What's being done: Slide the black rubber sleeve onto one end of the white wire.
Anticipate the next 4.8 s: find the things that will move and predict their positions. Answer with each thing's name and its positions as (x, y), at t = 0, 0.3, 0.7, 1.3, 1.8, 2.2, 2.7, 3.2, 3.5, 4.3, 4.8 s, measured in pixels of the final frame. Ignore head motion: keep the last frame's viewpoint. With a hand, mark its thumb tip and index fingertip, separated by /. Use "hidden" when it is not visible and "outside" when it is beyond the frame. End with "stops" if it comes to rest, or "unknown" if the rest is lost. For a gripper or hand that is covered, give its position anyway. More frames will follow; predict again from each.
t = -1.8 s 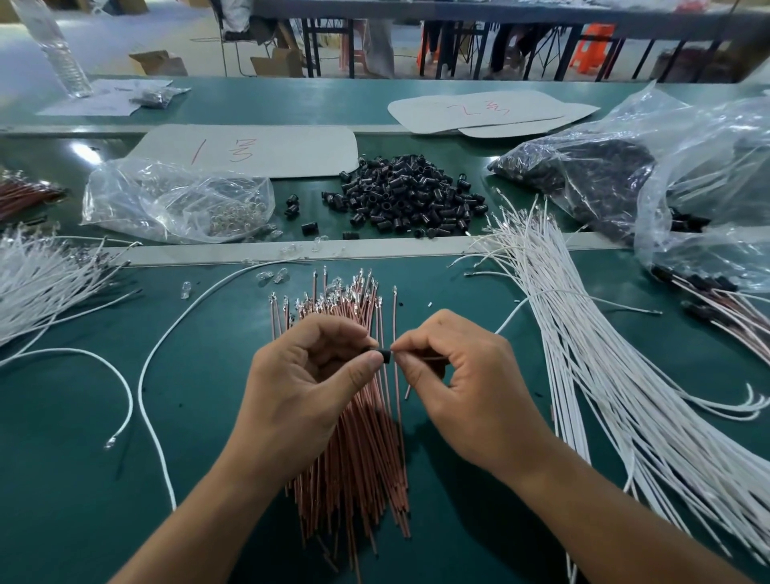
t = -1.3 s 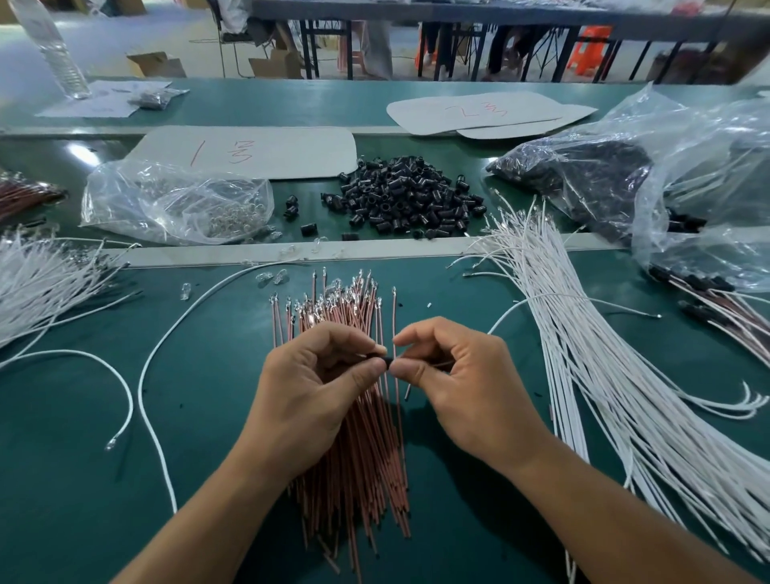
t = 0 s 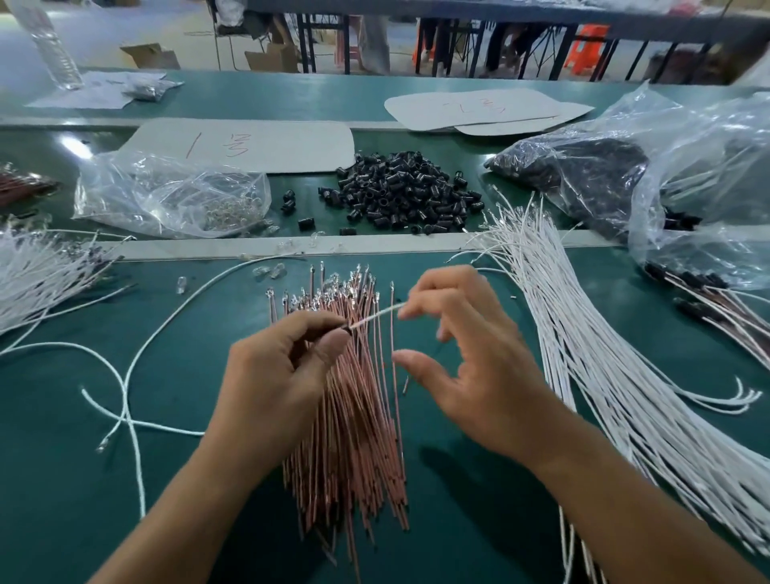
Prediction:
black rubber sleeve: (344, 330) (330, 325) (317, 320) (322, 322) (347, 340) (360, 353) (363, 351) (358, 349) (360, 357) (374, 359) (377, 365)
white wire: (199, 434) (185, 435) (181, 434) (184, 434) (205, 427) (216, 427) (217, 424) (214, 422) (220, 422) (225, 421) (235, 419)
reddish-brown wire: (397, 403) (395, 384) (397, 386) (428, 395) (483, 293) (400, 339) (401, 344) (400, 343) (432, 369) (424, 363) (432, 373)
left hand: (343, 336)/(352, 324) (322, 336)/(335, 318) (308, 329)/(328, 320) (313, 332)/(333, 322) (346, 355)/(357, 338) (367, 368)/(365, 347) (362, 356)/(362, 346) (355, 358)/(363, 345) (361, 371)/(362, 348) (367, 368)/(371, 341) (376, 373)/(379, 341)
right hand: (395, 360)/(395, 323) (393, 429)/(388, 430) (388, 428)/(382, 428) (418, 423)/(399, 409) (456, 293)/(441, 282) (418, 336)/(408, 338) (415, 342)/(410, 348) (415, 344)/(413, 353) (392, 360)/(396, 368) (395, 357)/(395, 358) (387, 365)/(387, 354)

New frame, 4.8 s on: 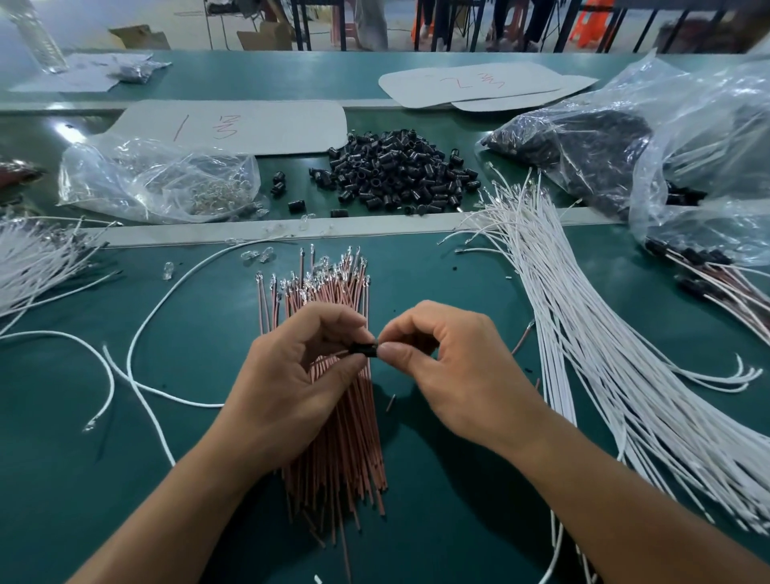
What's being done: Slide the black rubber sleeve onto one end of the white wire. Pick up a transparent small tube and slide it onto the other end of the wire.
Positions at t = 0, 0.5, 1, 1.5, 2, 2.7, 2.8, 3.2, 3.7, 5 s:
black rubber sleeve: (365, 349) (357, 349) (368, 350) (371, 345) (419, 311) (335, 333) (335, 335) (357, 342) (353, 341) (366, 336)
white wire: (218, 406) (210, 402) (215, 403) (216, 401) (279, 380) (199, 404) (199, 404) (204, 406) (181, 422) (175, 422)
reddish-brown wire: (421, 356) (391, 352) (388, 348) (409, 344) (332, 320) (212, 383) (213, 380) (233, 376) (229, 376) (230, 383)
left hand: (364, 358)/(366, 324) (363, 360)/(357, 312) (369, 360)/(358, 348) (353, 347)/(354, 345) (252, 311)/(243, 286) (345, 339)/(352, 322) (345, 340)/(355, 324) (361, 346)/(371, 327) (360, 347)/(366, 330) (365, 347)/(373, 333)
right hand: (375, 349)/(376, 339) (398, 353)/(380, 324) (393, 345)/(389, 341) (380, 346)/(365, 332) (426, 310)/(412, 308) (405, 321)/(397, 321) (405, 318)/(391, 304) (377, 338)/(371, 336) (370, 347)/(370, 311) (379, 343)/(368, 333)

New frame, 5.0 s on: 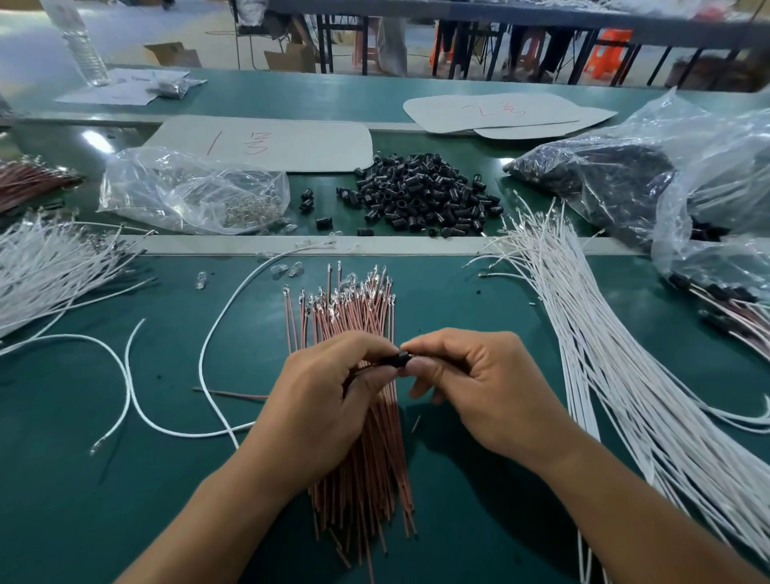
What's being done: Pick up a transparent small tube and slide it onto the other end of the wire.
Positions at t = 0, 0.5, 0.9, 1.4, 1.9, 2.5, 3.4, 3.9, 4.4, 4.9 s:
black rubber sleeve: (396, 359) (360, 376) (344, 375) hidden hidden hidden hidden hidden hidden hidden
white wire: (211, 435) (200, 446) (197, 449) (200, 449) (187, 467) (150, 482) (165, 475) (175, 474) (169, 478) (165, 482)
reddish-brown wire: (263, 399) (259, 408) (251, 413) (255, 413) (263, 419) (255, 426) (251, 425) (257, 425) (254, 427) (252, 430)
left hand: (395, 370)/(404, 356) (398, 375)/(397, 368) (381, 360)/(386, 362) (386, 359)/(389, 366) (394, 367)/(396, 371) (397, 373)/(405, 363) (379, 353)/(388, 356) (381, 353)/(394, 359) (382, 355)/(396, 365) (383, 359)/(395, 369)
right hand: (408, 366)/(397, 355) (404, 364)/(397, 359) (410, 360)/(406, 364) (419, 349)/(415, 355) (399, 366)/(399, 374) (311, 248)/(308, 245) (413, 335)/(397, 325) (404, 350)/(393, 340) (405, 354)/(392, 344) (400, 357)/(390, 348)

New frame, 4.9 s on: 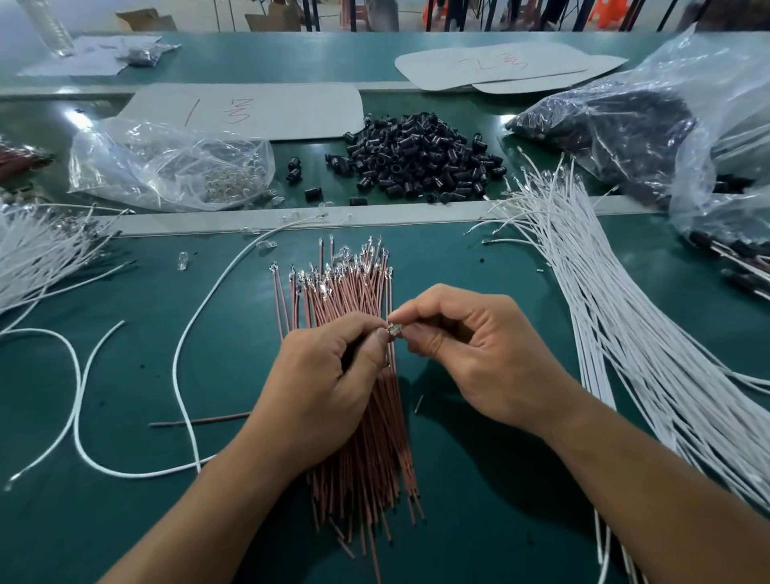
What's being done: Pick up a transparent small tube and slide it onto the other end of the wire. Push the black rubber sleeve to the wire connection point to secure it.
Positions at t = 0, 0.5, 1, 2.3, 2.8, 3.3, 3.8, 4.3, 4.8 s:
small transparent tube: (395, 329) (395, 331) (394, 330) (397, 330) (396, 336) (406, 317) (401, 332) stops
right hand: (401, 331)/(389, 322) (403, 332)/(387, 321) (404, 331)/(389, 321) (404, 330)/(392, 317) (407, 335)/(390, 327) (412, 319)/(399, 305) (407, 332)/(395, 320) (405, 330)/(393, 319) (406, 333)/(394, 326)

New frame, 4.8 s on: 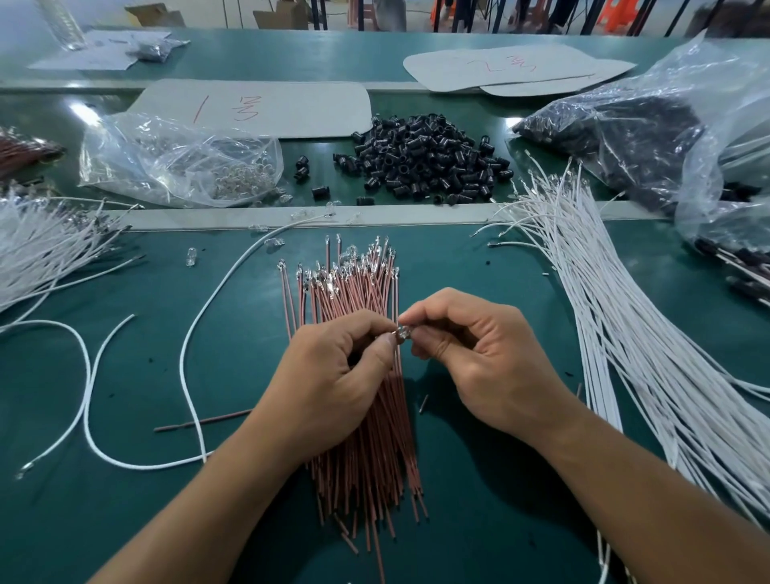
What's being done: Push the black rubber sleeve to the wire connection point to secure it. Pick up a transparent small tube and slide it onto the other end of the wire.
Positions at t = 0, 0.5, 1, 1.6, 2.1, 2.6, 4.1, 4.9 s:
white wire: (154, 467) (158, 464) (159, 468) (154, 465) (155, 465) (157, 465) (166, 462) (177, 480)
reddish-brown wire: (245, 412) (247, 410) (243, 413) (240, 410) (241, 412) (246, 411) (254, 406) (229, 429)
small transparent tube: (403, 332) (404, 330) (412, 319) (400, 327) (398, 329) (396, 332) (396, 334) (402, 311)
left hand: (389, 334)/(401, 348) (396, 336)/(406, 352) (394, 338)/(405, 342) (387, 332)/(404, 337) (389, 332)/(404, 340) (387, 335)/(394, 354) (387, 334)/(387, 358) (394, 319)/(404, 321)
right hand: (411, 332)/(399, 325) (412, 329)/(399, 318) (416, 322)/(409, 311) (408, 332)/(400, 317) (406, 331)/(398, 316) (401, 333)/(391, 314) (404, 330)/(395, 316) (413, 301)/(418, 275)

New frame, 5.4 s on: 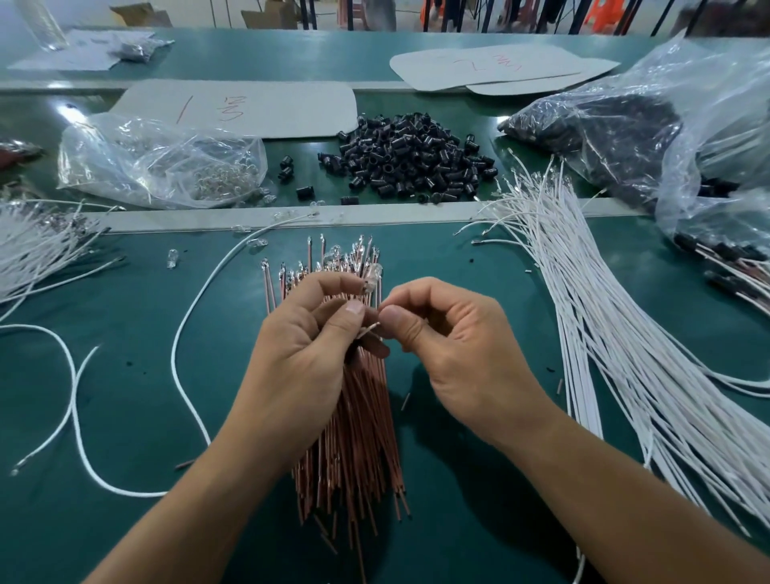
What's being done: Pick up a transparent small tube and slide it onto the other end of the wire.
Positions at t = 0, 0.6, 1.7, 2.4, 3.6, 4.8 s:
black rubber sleeve: (353, 349) (349, 351) (371, 363) (370, 361) (359, 376) (352, 398)
white wire: (154, 495) (134, 503) (271, 549) (271, 556) (273, 567) outside
reddish-brown wire: (189, 464) hidden (335, 405) (334, 404) (301, 442) (292, 468)
small transparent tube: (372, 279) (379, 275) (372, 288) (363, 283) (373, 301) (366, 323)
left hand: (359, 303)/(373, 294) (368, 302)/(381, 292) (376, 300)/(379, 306) (367, 298)/(377, 302) (375, 309)/(377, 314) (361, 329)/(371, 348)
right hand: (380, 316)/(378, 316) (377, 322)/(371, 296) (378, 319)/(378, 304) (381, 316)/(382, 302) (367, 325)/(394, 275) (363, 350)/(367, 307)

